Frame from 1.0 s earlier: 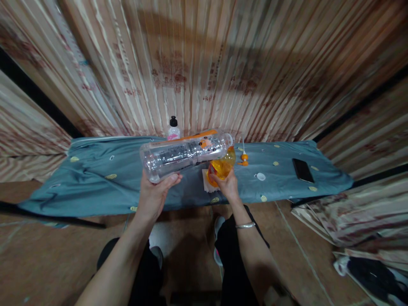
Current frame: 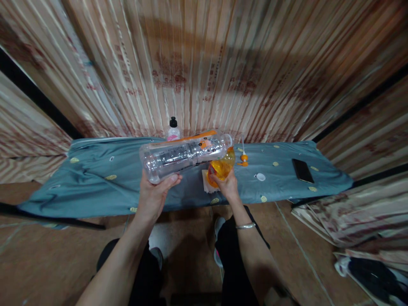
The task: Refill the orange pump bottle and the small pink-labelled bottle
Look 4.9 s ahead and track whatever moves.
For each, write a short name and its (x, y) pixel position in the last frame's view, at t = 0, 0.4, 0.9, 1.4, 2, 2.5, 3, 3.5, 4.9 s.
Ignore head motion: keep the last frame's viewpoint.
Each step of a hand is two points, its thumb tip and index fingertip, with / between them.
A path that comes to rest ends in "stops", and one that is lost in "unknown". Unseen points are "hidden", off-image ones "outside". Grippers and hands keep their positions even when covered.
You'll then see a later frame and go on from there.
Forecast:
large clear plastic bottle with orange label: (185, 154) (185, 154) (185, 154) (185, 155) (185, 160) (188, 164) (180, 169) (175, 173) (145, 167)
left hand: (181, 175)/(165, 162) (182, 174)/(166, 163) (181, 174)/(166, 163) (166, 171)/(164, 161) (158, 171)/(165, 165) (162, 175)/(168, 171) (150, 180)/(163, 175) (142, 184)/(158, 182) (144, 185)/(141, 182)
right hand: (211, 175)/(223, 167) (211, 175)/(224, 167) (211, 175)/(223, 167) (211, 174)/(222, 167) (211, 174)/(221, 167) (210, 174)/(221, 167) (212, 174)/(238, 161) (176, 196)/(192, 172) (156, 192)/(166, 168)

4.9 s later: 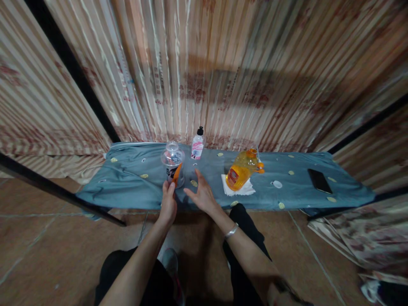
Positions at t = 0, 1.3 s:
left hand: (174, 183)/(170, 181) (235, 192)/(221, 177)
right hand: (184, 190)/(192, 169) (233, 186)/(245, 175)

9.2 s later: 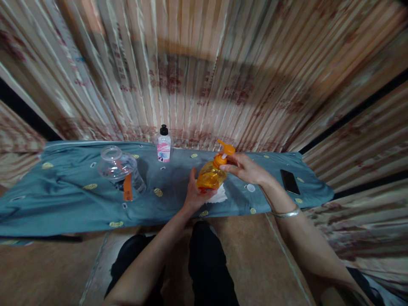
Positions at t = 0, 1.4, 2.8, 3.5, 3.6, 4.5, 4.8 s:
left hand: (216, 191)/(197, 168) (214, 190)/(203, 170) stops
right hand: (217, 168)/(214, 165) (214, 169)/(213, 161) (211, 165)/(214, 164) (218, 166)/(217, 158) (221, 163)/(220, 155) (217, 171)/(215, 161) (217, 170)/(216, 160)

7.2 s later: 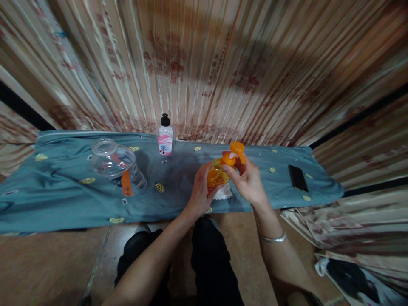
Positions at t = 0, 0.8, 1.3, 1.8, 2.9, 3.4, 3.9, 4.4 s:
orange soap bottle: (217, 174) (217, 174) (218, 174) (217, 174) (214, 175) (197, 174) stops
orange pump head: (234, 152) (235, 153) (235, 153) (234, 153) (225, 154) (195, 149) (199, 148) (202, 146)
white tissue: (223, 193) (223, 193) (223, 193) (223, 193) (223, 193) (211, 186) (215, 180) (212, 163)
left hand: (220, 187)/(209, 163) (219, 188)/(209, 164) (220, 188)/(209, 164) (219, 188)/(209, 164) (218, 186)/(203, 161) (205, 184)/(190, 166) unknown
right hand: (220, 166)/(221, 155) (220, 167)/(223, 155) (221, 168)/(221, 157) (220, 167)/(221, 156) (234, 163)/(232, 152) (213, 186)/(215, 177) (213, 171)/(209, 171) (216, 162)/(202, 158)

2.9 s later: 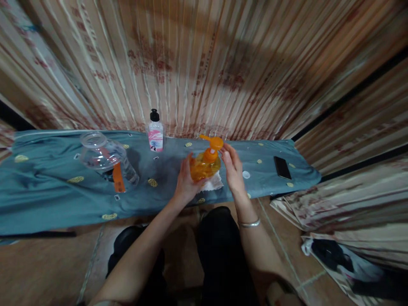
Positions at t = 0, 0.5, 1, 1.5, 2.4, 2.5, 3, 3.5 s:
orange soap bottle: (205, 167) (188, 167) (189, 167) (189, 168) stops
orange pump head: (214, 146) (186, 143) (189, 141) (192, 139) (194, 137) (195, 135) (197, 139) (194, 144)
white tissue: (213, 183) (203, 180) (206, 172) (201, 154) (202, 182) (202, 183) (204, 160) (201, 158)
left hand: (209, 177)/(194, 154) (197, 176)/(181, 160) unknown
right hand: (222, 153)/(220, 144) (205, 179)/(207, 171) (204, 164)/(201, 164) (205, 154)/(193, 151) (203, 161)/(193, 167) (203, 163)/(193, 167) (207, 160)/(200, 152) (205, 154)/(191, 151)

